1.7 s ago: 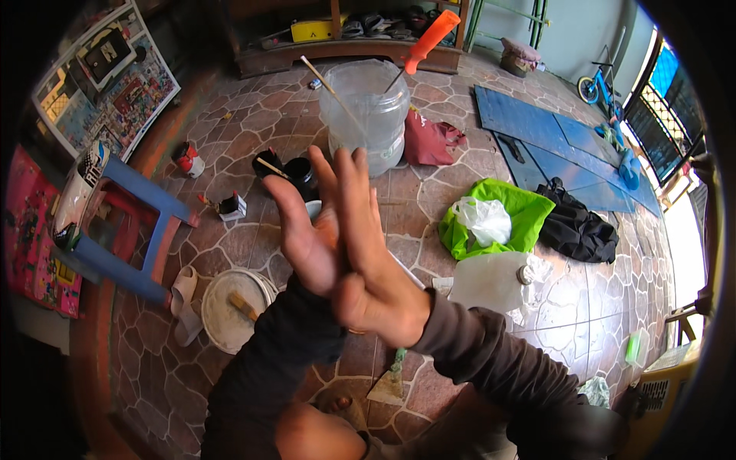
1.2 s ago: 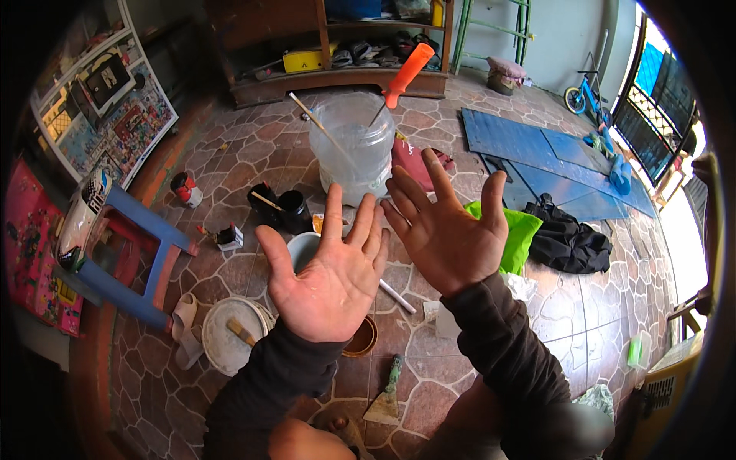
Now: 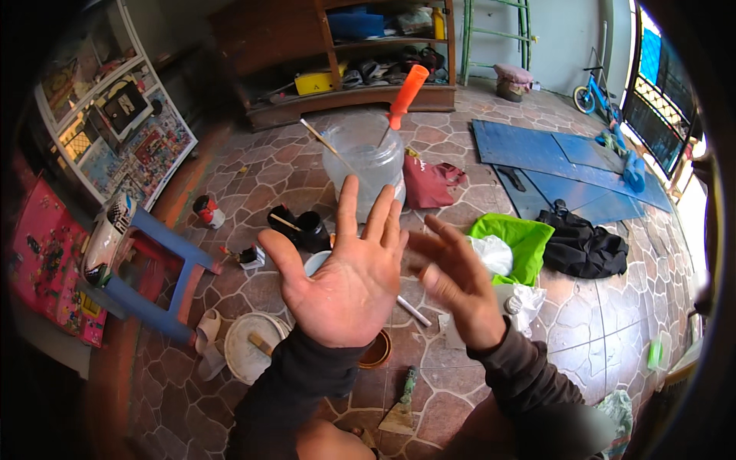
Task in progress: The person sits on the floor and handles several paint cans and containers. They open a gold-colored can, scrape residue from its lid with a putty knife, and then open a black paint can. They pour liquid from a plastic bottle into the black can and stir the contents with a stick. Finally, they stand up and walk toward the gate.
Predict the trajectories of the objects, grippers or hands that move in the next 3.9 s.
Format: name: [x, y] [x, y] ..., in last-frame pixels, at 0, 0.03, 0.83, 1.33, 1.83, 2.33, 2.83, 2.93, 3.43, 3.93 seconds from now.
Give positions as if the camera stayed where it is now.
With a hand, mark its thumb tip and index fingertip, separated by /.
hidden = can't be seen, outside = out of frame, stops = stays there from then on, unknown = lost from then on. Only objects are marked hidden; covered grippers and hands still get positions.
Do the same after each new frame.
left hand: [259, 234]/[361, 176] [255, 239]/[359, 175] [258, 260]/[400, 157] [235, 224]/[346, 154] [246, 234]/[354, 162] [306, 253]/[424, 184] [452, 290]/[437, 250] [486, 322]/[479, 268] [458, 259]/[467, 304] [348, 402]/[350, 402]
right hand: [412, 277]/[424, 215] [402, 286]/[418, 217] [382, 309]/[432, 208] [428, 292]/[415, 242] [438, 272]/[429, 229] [433, 277]/[432, 253] [581, 206]/[492, 169] [574, 208]/[486, 172] [530, 216]/[445, 200] [406, 406]/[402, 397]

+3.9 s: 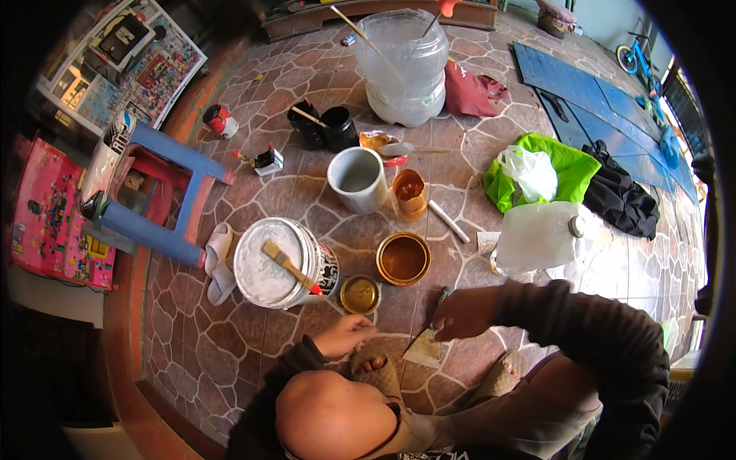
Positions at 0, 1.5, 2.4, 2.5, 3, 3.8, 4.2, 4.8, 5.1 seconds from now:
round gold and silver paint can lid: [360, 294] [362, 313] [279, 280] [265, 281] [235, 298] [222, 303] [224, 303] [233, 303] [232, 302]
left hand: [375, 332]/[375, 332] [342, 317]/[358, 306] [322, 319]/[253, 241] [313, 318]/[239, 245] [280, 324]/[208, 267] [263, 323]/[191, 277] [273, 319]/[195, 277] [274, 327]/[203, 275] [276, 326]/[203, 272]
right hand: [442, 341]/[437, 329] [393, 318]/[384, 316] [326, 278]/[322, 273] [303, 305]/[304, 289] [282, 314]/[280, 300] [276, 306]/[270, 297] [273, 318]/[277, 302] [279, 302]/[280, 307] [277, 301]/[274, 294]

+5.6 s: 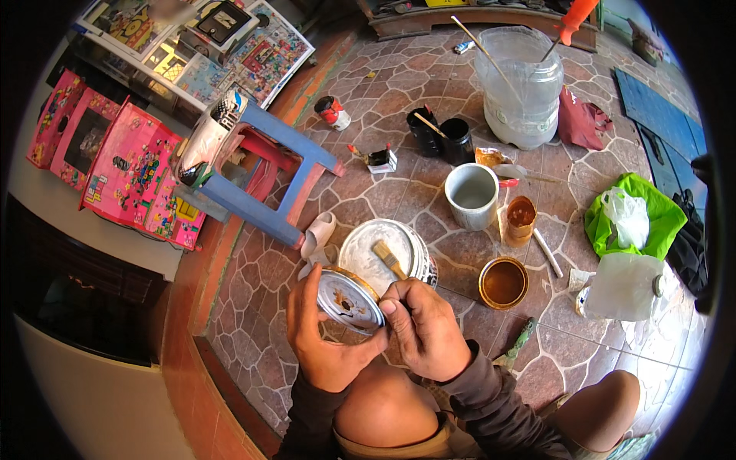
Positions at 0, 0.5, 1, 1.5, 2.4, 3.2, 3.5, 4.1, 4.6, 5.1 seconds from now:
round gold and silver paint can lid: [348, 300] [331, 301] [331, 307] [360, 322] [408, 328] [395, 319] [372, 320] [333, 346] [319, 305] [273, 259]
left hand: [381, 323]/[318, 266] [349, 326]/[306, 265] [271, 320]/[331, 255] [307, 334]/[371, 282] [362, 339]/[421, 297] [325, 288]/[399, 285] [293, 295]/[367, 278] [239, 310]/[317, 289] [220, 304]/[299, 253] [218, 283]/[267, 215]
right hand: [384, 309]/[393, 309] [398, 323]/[401, 317] [412, 336]/[410, 326] [395, 308]/[383, 276] [449, 317]/[455, 303] [423, 290]/[428, 281] [416, 273]/[408, 279] [388, 313]/[401, 301] [419, 293]/[423, 279] [381, 357]/[397, 348]

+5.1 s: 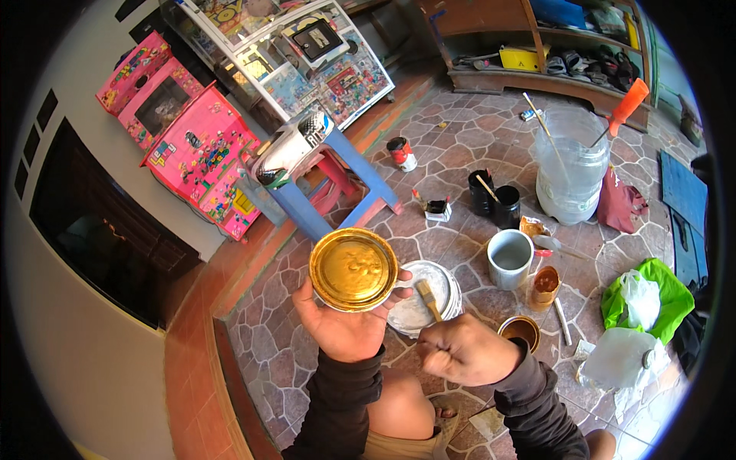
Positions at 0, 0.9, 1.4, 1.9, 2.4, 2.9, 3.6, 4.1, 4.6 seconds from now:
round gold and silver paint can lid: [353, 269] [377, 277] [379, 275] [373, 276] [371, 279] [355, 283] [366, 279] [362, 281] [353, 284]
left hand: [302, 275]/[356, 235] [329, 283]/[379, 250] [345, 283]/[371, 249] [389, 301]/[329, 246] [412, 303]/[316, 257] [374, 300]/[308, 258] [366, 295]/[331, 254] [384, 303]/[308, 258] [339, 305]/[321, 255]
right hand: [417, 358]/[427, 357] [412, 320]/[415, 297] [416, 318]/[424, 300] [422, 315]/[429, 295] [417, 315]/[430, 296] [433, 296]/[442, 292] [409, 315]/[420, 307] [411, 319]/[424, 300] [411, 313]/[429, 299]

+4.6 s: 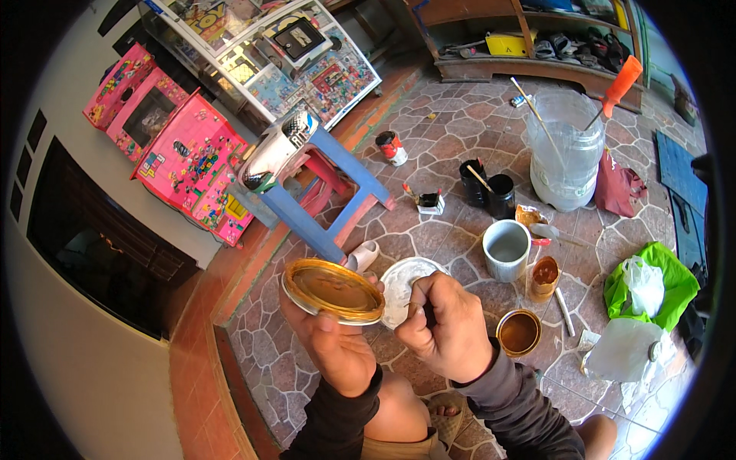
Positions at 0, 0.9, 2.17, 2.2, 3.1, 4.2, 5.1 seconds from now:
round gold and silver paint can lid: [333, 292] [339, 292] [348, 289] [349, 289] [522, 322] [521, 334] [501, 320]
putty knife with green handle: [485, 426] [485, 426] [485, 426] [485, 426] [485, 426] [485, 426] [521, 370]
left hand: [317, 317]/[301, 262] [311, 311]/[335, 259] [294, 291]/[345, 261] [295, 290]/[346, 261] [498, 347]/[494, 348] [529, 363]/[531, 310] [487, 344]/[514, 316]
right hand: [398, 319]/[416, 303] [388, 340]/[391, 325] [399, 334]/[394, 315] [396, 329]/[393, 309] [543, 302]/[548, 309] [532, 366]/[541, 371] [496, 401]/[512, 397]

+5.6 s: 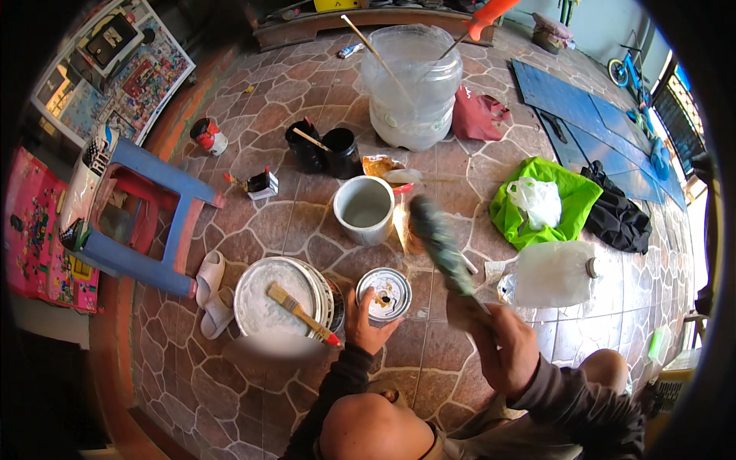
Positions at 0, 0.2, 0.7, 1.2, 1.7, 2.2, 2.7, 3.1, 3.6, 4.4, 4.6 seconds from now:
putty knife with green handle: [460, 287] [438, 304] [451, 336] [441, 311] [437, 313] [430, 304] [423, 297] [397, 289] [409, 302] [427, 300] [418, 314]
left hand: [398, 320]/[371, 288] [400, 319]/[372, 288] [420, 313]/[437, 301] [428, 327]/[422, 326] [424, 325]/[422, 322] [419, 309]/[414, 312] [401, 310]/[401, 306] [397, 325]/[384, 292] [386, 328]/[387, 300] [397, 327]/[387, 309] [394, 327]/[388, 309]
right hand: [479, 335]/[481, 320] [443, 353]/[447, 341] [475, 311]/[434, 336] [509, 290]/[483, 280] [440, 344]/[431, 303] [437, 346]/[447, 336] [411, 352]/[419, 341] [407, 323]/[421, 305] [414, 332]/[429, 313] [415, 335]/[431, 317] [417, 343]/[431, 330]

